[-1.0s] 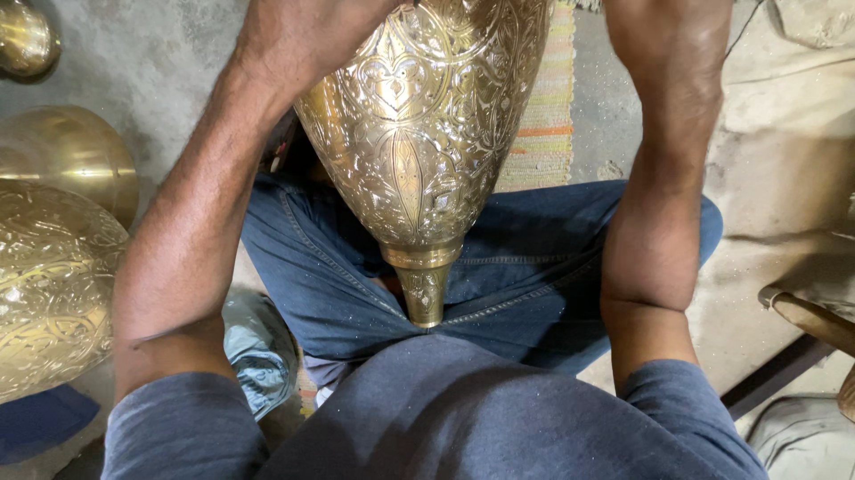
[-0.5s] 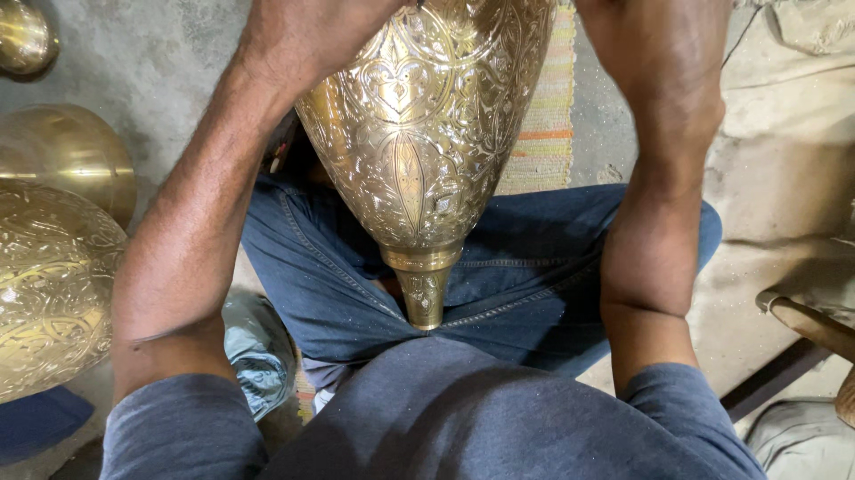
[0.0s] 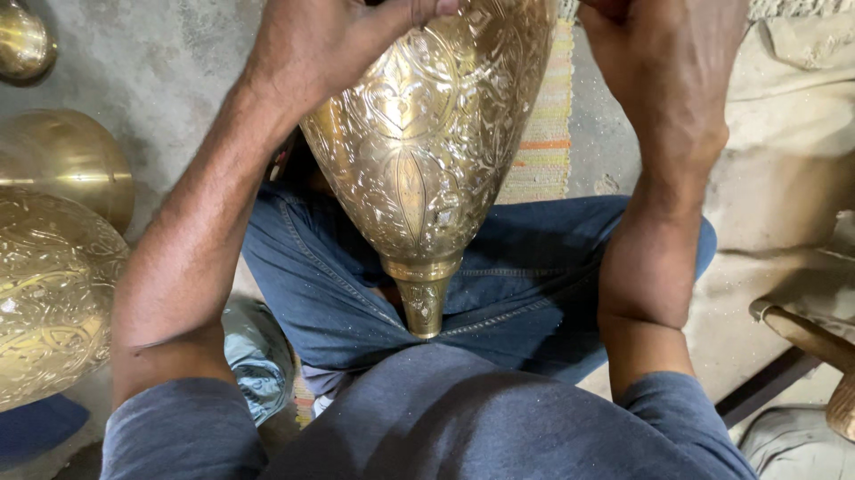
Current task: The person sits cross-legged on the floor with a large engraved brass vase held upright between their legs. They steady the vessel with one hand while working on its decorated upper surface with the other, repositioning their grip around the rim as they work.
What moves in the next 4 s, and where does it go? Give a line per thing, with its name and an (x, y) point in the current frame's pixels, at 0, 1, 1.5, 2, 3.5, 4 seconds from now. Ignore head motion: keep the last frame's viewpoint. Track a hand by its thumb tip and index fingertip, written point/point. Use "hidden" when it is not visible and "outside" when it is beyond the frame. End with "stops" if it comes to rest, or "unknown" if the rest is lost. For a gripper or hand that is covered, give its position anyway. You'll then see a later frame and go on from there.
left hand: (443, 14)/(412, 5) (438, 31)/(430, 22) (438, 28)/(431, 14) (437, 30)/(427, 18) (439, 35)/(431, 16) (443, 35)/(427, 19)
right hand: outside/(633, 13) outside/(639, 6) (603, 1)/(636, 12) outside outside/(644, 13) outside/(636, 18)

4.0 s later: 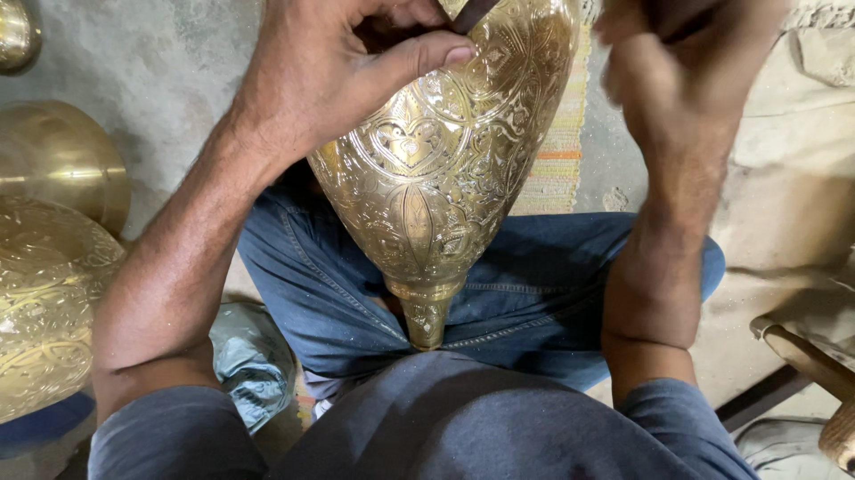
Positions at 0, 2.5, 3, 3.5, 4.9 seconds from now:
large engraved brass vase: (430, 144) hidden (420, 129) (431, 162) (435, 161)
small metal chisel: (472, 15) (170, 1) (245, 70) (467, 63) (452, 55)
left hand: (456, 56)/(439, 37) outside (239, 23)/(260, 33) (452, 93)/(448, 56) (439, 92)/(429, 69)

